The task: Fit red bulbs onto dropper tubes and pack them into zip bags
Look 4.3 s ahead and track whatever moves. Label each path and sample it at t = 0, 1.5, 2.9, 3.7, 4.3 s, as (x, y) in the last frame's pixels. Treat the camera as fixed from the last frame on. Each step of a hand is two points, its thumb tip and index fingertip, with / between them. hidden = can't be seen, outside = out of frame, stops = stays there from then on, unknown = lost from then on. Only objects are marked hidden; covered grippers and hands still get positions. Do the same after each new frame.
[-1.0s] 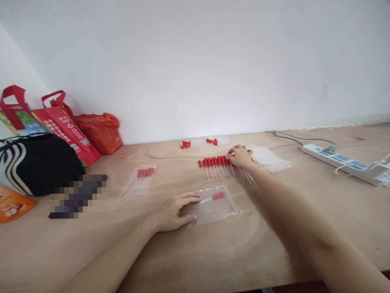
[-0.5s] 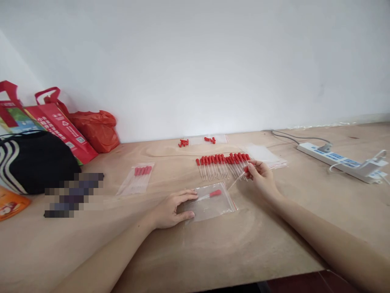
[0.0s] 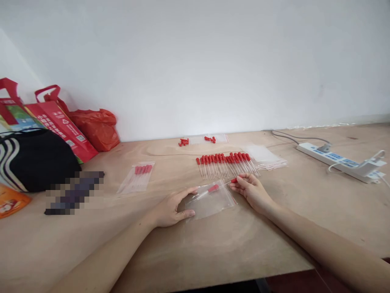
dropper with red bulb: (225, 186) (208, 195) stops
dropper with red bulb: hidden hidden (222, 191) (210, 199) (210, 199)
right hand: (234, 177)/(240, 177) (227, 181)/(228, 184) (234, 182)/(236, 184) (234, 170)/(235, 173) (244, 145)/(243, 148)

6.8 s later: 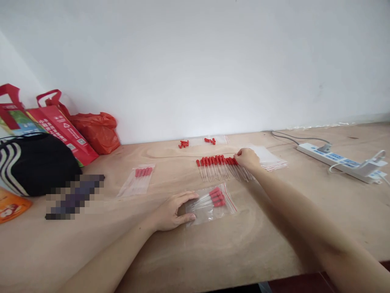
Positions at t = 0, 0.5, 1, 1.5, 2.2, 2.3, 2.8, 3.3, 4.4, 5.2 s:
clear zip bag: (210, 205) (210, 204) (210, 205) (209, 204) (208, 204) (208, 204) (208, 204) (208, 203) hidden (147, 178)
dropper with red bulb: (240, 164) (242, 182) (236, 190) (228, 197) (219, 205) (218, 206) (217, 209) (213, 210) hidden hidden
right hand: (235, 155)/(237, 156) (249, 165)/(249, 164) (246, 181)/(247, 181) (241, 192)/(242, 190) (226, 205)/(223, 205) (227, 203)/(224, 205) (228, 196)/(232, 203) (226, 201)/(232, 205) (220, 189)/(219, 187) (253, 161)/(253, 160)

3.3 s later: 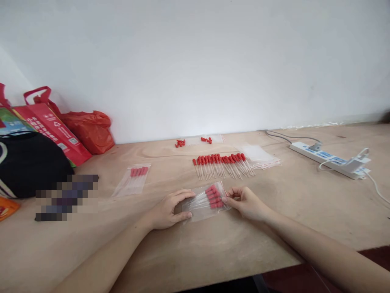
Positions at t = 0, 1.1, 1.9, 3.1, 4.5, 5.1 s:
clear zip bag: (204, 201) hidden (142, 178) stops
right hand: (222, 199)/(227, 203) (216, 188)/(215, 185) (248, 160)/(248, 159) (212, 213)/(204, 217) (223, 216)/(209, 204) (217, 155)/(219, 157)

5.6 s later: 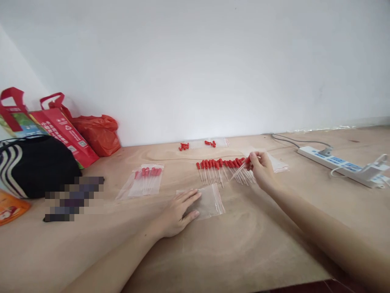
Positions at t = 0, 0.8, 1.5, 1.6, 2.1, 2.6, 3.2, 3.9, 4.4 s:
dropper with red bulb: (240, 169) (210, 201) (207, 206) stops
dropper with red bulb: hidden hidden hidden (253, 168) (251, 165) (235, 182) (210, 202) (206, 203) (206, 203)
left hand: (197, 213)/(202, 195) (202, 209)/(203, 193) (195, 217)/(199, 205) (195, 217)/(199, 205) (196, 218)/(199, 207) (195, 217)/(193, 209) (195, 217)/(198, 198) (196, 218)/(200, 204) (196, 219)/(200, 204)
right hand: (249, 153)/(249, 156) (219, 198)/(223, 195) (241, 168)/(239, 168) (247, 160)/(247, 159) (246, 154)/(248, 155) (244, 171)/(245, 170) (219, 198)/(218, 199) (248, 159)/(249, 159) unknown

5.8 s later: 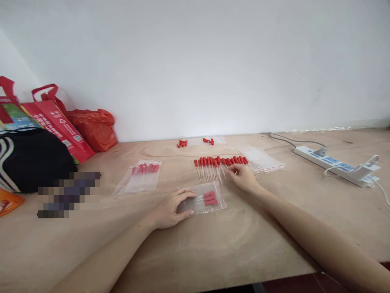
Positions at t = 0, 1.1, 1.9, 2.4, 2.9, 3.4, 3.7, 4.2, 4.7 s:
dropper with red bulb: hidden (238, 169) (230, 179) (212, 188) (201, 195) (201, 195) (201, 195) (201, 195) hidden
dropper with red bulb: hidden hidden hidden hidden hidden (221, 168) (223, 163) (227, 177) (211, 187)
right hand: (227, 172)/(226, 174) (235, 164)/(237, 164) (237, 168)/(242, 167) (215, 186)/(222, 183) (216, 183)/(217, 187) (222, 166)/(221, 159) (223, 164)/(223, 152) (227, 174)/(234, 171) (214, 185)/(218, 183)

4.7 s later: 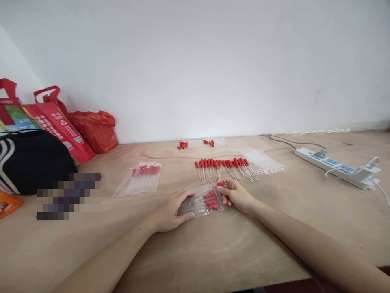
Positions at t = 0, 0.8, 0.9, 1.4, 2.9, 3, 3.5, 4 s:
clear zip bag: (202, 201) (203, 201) (203, 201) (202, 200) (152, 177) stops
clear zip bag: hidden hidden hidden hidden (257, 157) (257, 157) (256, 156) (227, 150)
dropper with red bulb: (212, 189) (205, 193) (204, 193) (201, 194) hidden hidden hidden hidden
left hand: (193, 214)/(197, 196) (193, 213)/(197, 194) (193, 213)/(197, 193) (194, 217)/(196, 196) (151, 173)/(140, 163) (151, 173)/(142, 163) (177, 187)/(176, 177) (173, 180)/(171, 168)
right hand: (215, 187)/(219, 185) (212, 186)/(210, 188) (212, 187)/(209, 187) (215, 183)/(217, 192) (257, 166)/(254, 159) (256, 165)/(253, 161) (251, 163)/(252, 161) (237, 168)/(231, 167)

